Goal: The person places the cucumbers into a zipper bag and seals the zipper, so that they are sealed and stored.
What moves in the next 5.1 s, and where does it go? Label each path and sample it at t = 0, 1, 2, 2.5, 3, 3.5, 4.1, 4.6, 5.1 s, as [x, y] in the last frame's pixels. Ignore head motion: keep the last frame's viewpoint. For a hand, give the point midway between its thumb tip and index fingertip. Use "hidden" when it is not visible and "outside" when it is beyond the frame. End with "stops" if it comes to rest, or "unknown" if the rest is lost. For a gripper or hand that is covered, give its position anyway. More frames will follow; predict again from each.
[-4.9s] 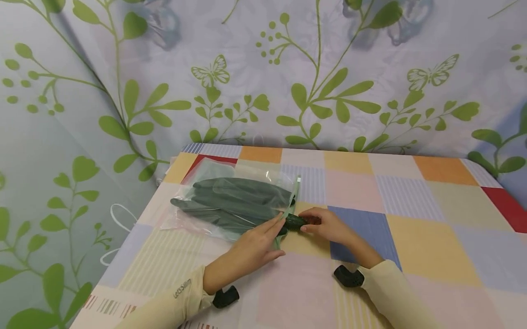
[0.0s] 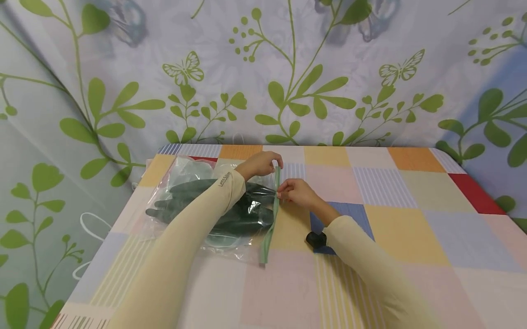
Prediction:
right hand: [282, 195] [284, 204] [279, 200] [278, 213] [279, 218] [276, 215] stops

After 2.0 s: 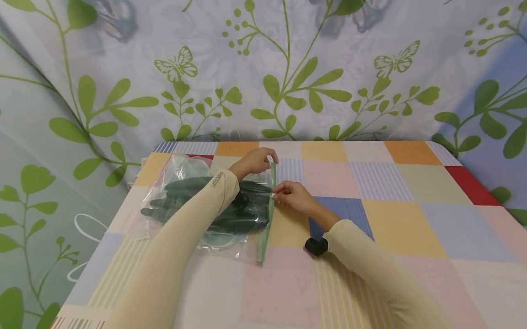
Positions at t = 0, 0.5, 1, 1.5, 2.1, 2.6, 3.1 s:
right hand: [277, 195] [277, 208] [277, 213] [274, 211] stops

